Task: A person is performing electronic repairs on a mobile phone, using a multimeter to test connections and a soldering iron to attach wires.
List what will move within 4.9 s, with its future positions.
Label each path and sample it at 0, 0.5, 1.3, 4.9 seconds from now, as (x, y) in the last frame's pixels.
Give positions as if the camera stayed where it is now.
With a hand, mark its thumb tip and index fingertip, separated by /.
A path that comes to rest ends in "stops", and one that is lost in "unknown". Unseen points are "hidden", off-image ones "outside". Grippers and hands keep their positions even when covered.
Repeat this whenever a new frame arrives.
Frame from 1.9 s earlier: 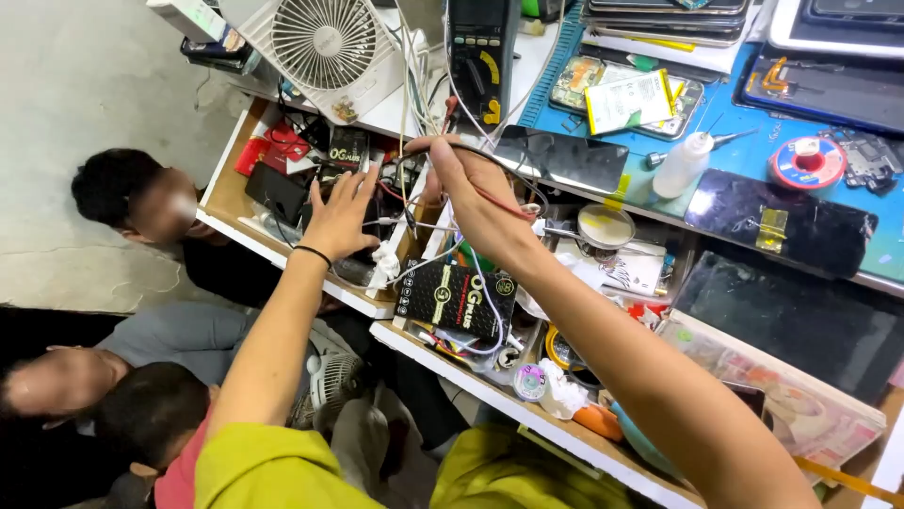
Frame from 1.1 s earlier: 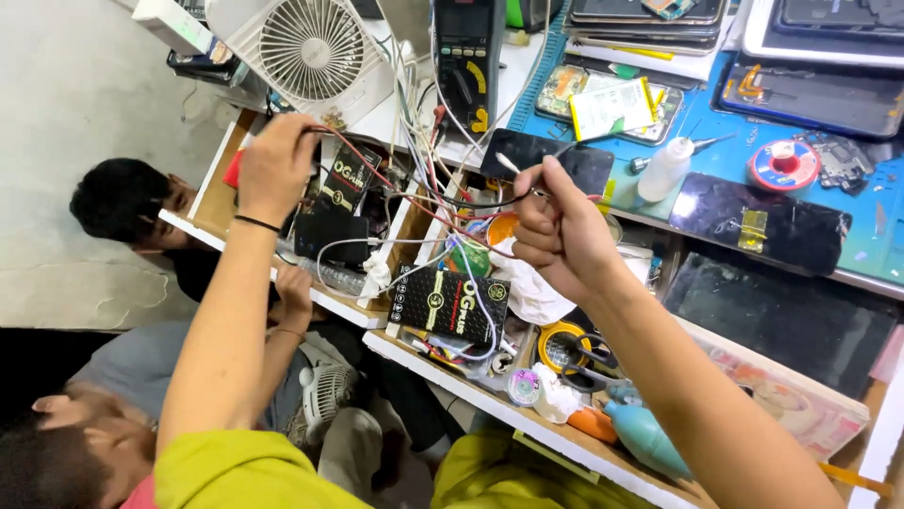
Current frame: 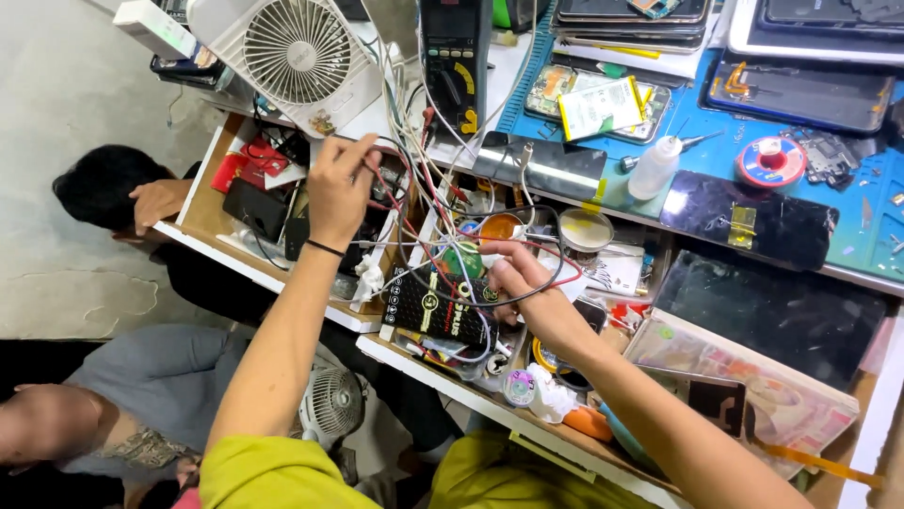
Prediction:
red multimeter probe with red lead: (445, 269) (480, 304) (553, 232) (479, 264)
black multimeter probe with black lead: (508, 294) (519, 327) (474, 287) hidden
left hand: (376, 154)/(376, 139) (377, 215)/(394, 209) (404, 243)/(411, 237) unknown
right hand: (500, 264)/(481, 245) (514, 381)/(447, 321) (565, 256)/(523, 266) (566, 308)/(566, 332)

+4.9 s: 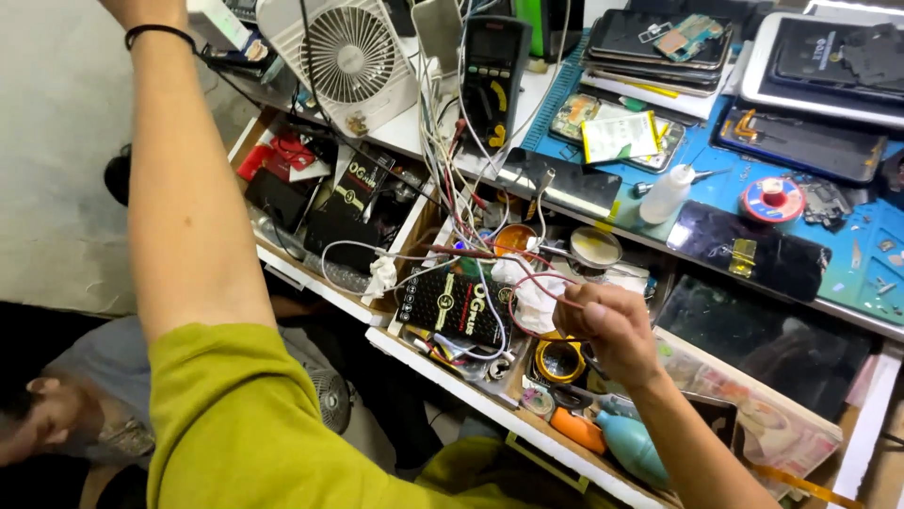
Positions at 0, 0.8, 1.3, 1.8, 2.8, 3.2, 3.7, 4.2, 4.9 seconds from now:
red multimeter probe with red lead: (516, 266) (609, 220) (647, 370) (658, 258) (626, 364) (623, 403) (628, 407) (663, 414) (701, 403)
black multimeter probe with black lead: hidden hidden (673, 306) (615, 289) (493, 314) (551, 360) (568, 365) (580, 361) (618, 359)
right hand: (597, 314)/(592, 338) (623, 400)/(548, 294) (680, 329)/(629, 317) (651, 275)/(614, 255) (616, 465)/(610, 455) (669, 398)/(630, 414) (645, 391)/(640, 386) (687, 410)/(683, 408) (747, 408)/(715, 405)

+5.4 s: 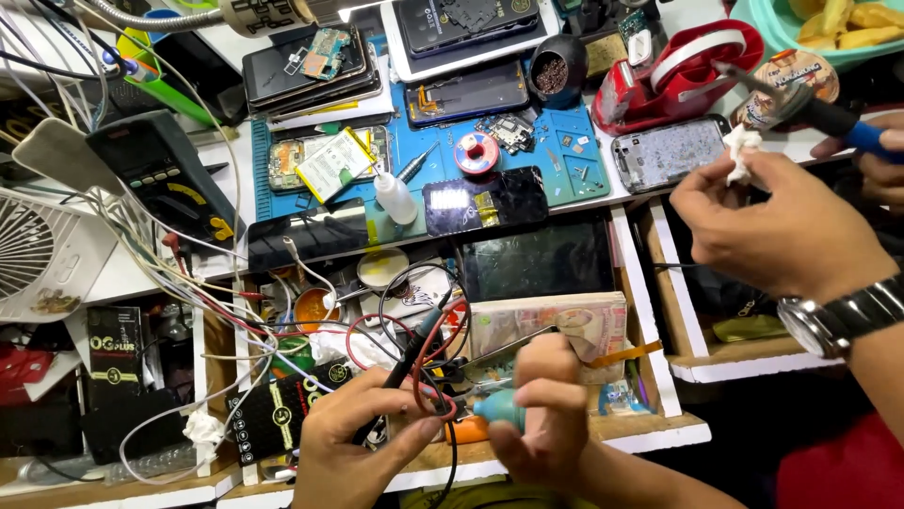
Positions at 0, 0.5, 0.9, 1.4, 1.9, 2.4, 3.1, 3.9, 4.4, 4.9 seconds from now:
red multimeter probe with red lead: (431, 368) (442, 340) (452, 360) (478, 399) (526, 353) (492, 381) (525, 265) (538, 253) (471, 282) (537, 250)
black multimeter probe with black lead: (403, 368) (404, 357) (398, 353) (317, 360) (114, 382) (445, 371) (140, 456) (254, 324) (454, 342) (534, 308)
left hand: (444, 417)/(428, 416) (441, 407)/(425, 407) (424, 403)/(427, 398) (347, 402)/(361, 387) (200, 417)/(196, 392) (465, 427)/(457, 404) (243, 504)/(259, 458) (234, 350)/(242, 306) (451, 328)/(453, 322) (366, 302)/(341, 284)
right hand: (478, 424)/(489, 390) (423, 415)/(438, 419) (440, 419)/(419, 410) (528, 368)/(493, 392) (620, 267)/(593, 308) (574, 290)/(546, 331) (582, 257)/(535, 246) (540, 257)/(531, 243) (492, 299)/(469, 292) (565, 266)/(535, 273)

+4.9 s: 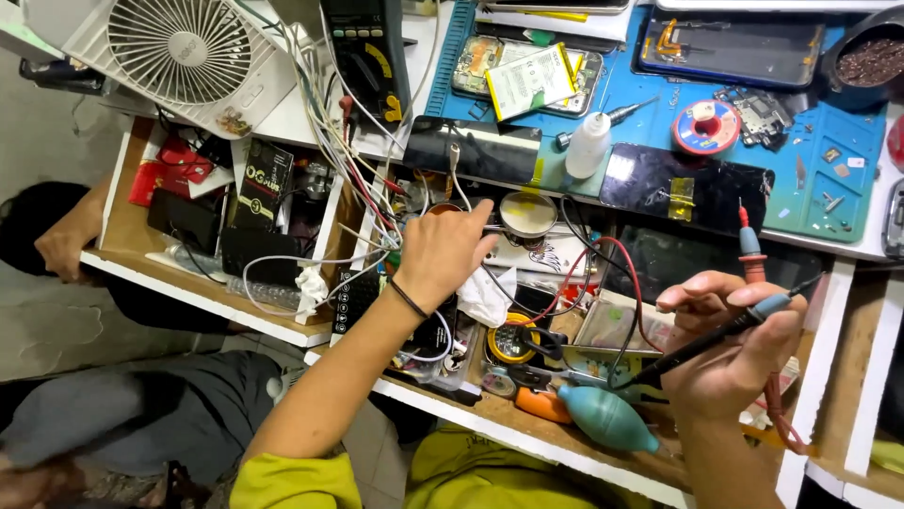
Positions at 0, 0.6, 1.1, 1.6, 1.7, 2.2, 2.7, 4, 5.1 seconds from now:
red multimeter probe with red lead: (756, 280) (759, 277) (758, 275) (726, 283) (743, 277) (755, 278) (755, 270) (766, 269) (769, 273)
black multimeter probe with black lead: (713, 339) (714, 336) (694, 331) (702, 334) stops
left hand: (499, 242)/(483, 214) (496, 267)/(498, 242) (582, 234)/(577, 228) (655, 326)/(697, 352) (602, 280)/(633, 288) (370, 68)/(357, 95) (323, 53)/(334, 86) (343, 60)/(370, 98) (321, 64)/(342, 96)
right hand: (790, 315)/(735, 302) (788, 311)/(739, 303) (773, 318)/(731, 303) (751, 335)/(711, 313) (769, 328)/(724, 308) (780, 319)/(732, 304) (786, 316)/(733, 300) (795, 316)/(742, 300) (800, 318)/(747, 303)

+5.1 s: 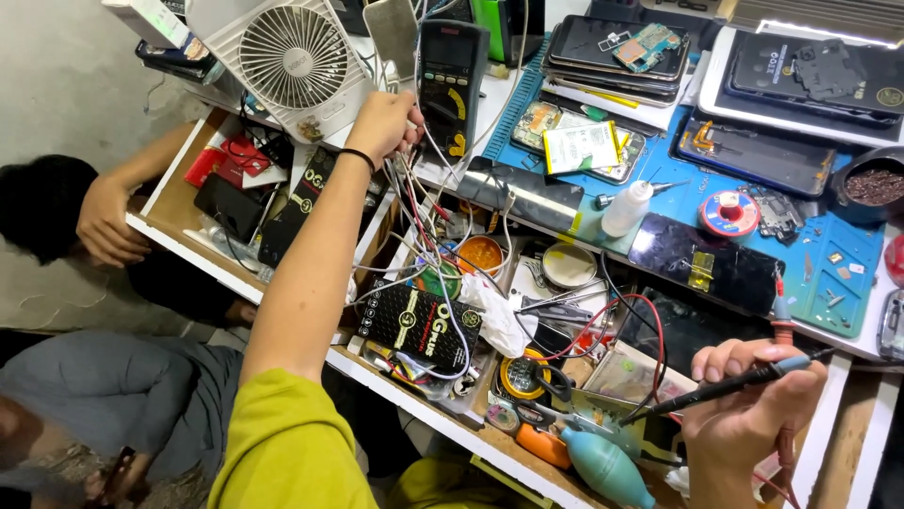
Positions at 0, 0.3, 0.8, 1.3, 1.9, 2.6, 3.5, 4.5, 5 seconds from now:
red multimeter probe with red lead: (783, 336) (780, 336) (780, 341) (780, 339) (780, 341) (766, 341) (734, 328) (752, 337) (726, 326)
black multimeter probe with black lead: (720, 389) (721, 387) (723, 388) (724, 388) (724, 390) (712, 387) (688, 385) (712, 394) (687, 383)
left hand: (409, 94)/(420, 124) (411, 98)/(416, 94) (454, 130)/(425, 68) (476, 158)/(431, 76) (477, 157)/(438, 80) (479, 157)/(436, 80) (483, 157)/(437, 82) (486, 161)/(423, 81) (451, 122)/(425, 125)
right hand: (809, 377)/(759, 363) (806, 379)/(754, 362) (803, 377)/(755, 363) (805, 379)/(752, 365) (807, 381)/(755, 366) (792, 374)/(736, 367) (754, 370)/(724, 351) (773, 388)/(735, 350) (742, 371)/(709, 355)

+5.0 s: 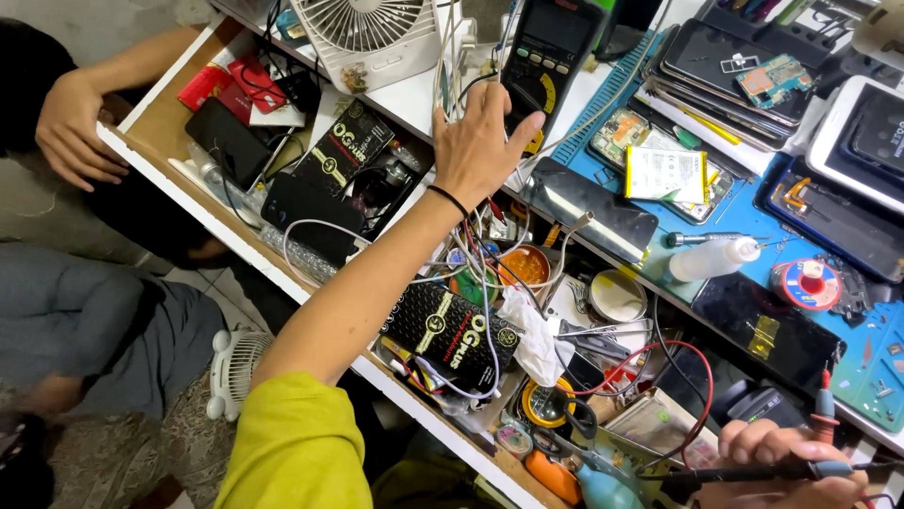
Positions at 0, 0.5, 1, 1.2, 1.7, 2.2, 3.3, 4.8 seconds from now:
red multimeter probe with red lead: (822, 424) (825, 427) (823, 427) (816, 425) (817, 420) (821, 426) (744, 457) (713, 450)
black multimeter probe with black lead: (763, 472) (760, 476) (760, 472) (752, 472) (755, 467) (757, 472) (709, 480) (662, 474)
left hand: (541, 117)/(503, 111) (540, 107)/(503, 87) (554, 150)/(521, 54) (555, 149)/(521, 54) (554, 150)/(509, 52) (516, 99)/(518, 77) (501, 88)/(523, 99) (532, 99)/(502, 125)
right hand: (843, 483)/(787, 445) (848, 488)/(797, 453) (849, 486)/(794, 447) (844, 482)/(788, 445) (845, 479)/(790, 442) (842, 481)/(794, 448) (743, 492)/(699, 464) (706, 485)/(675, 451)

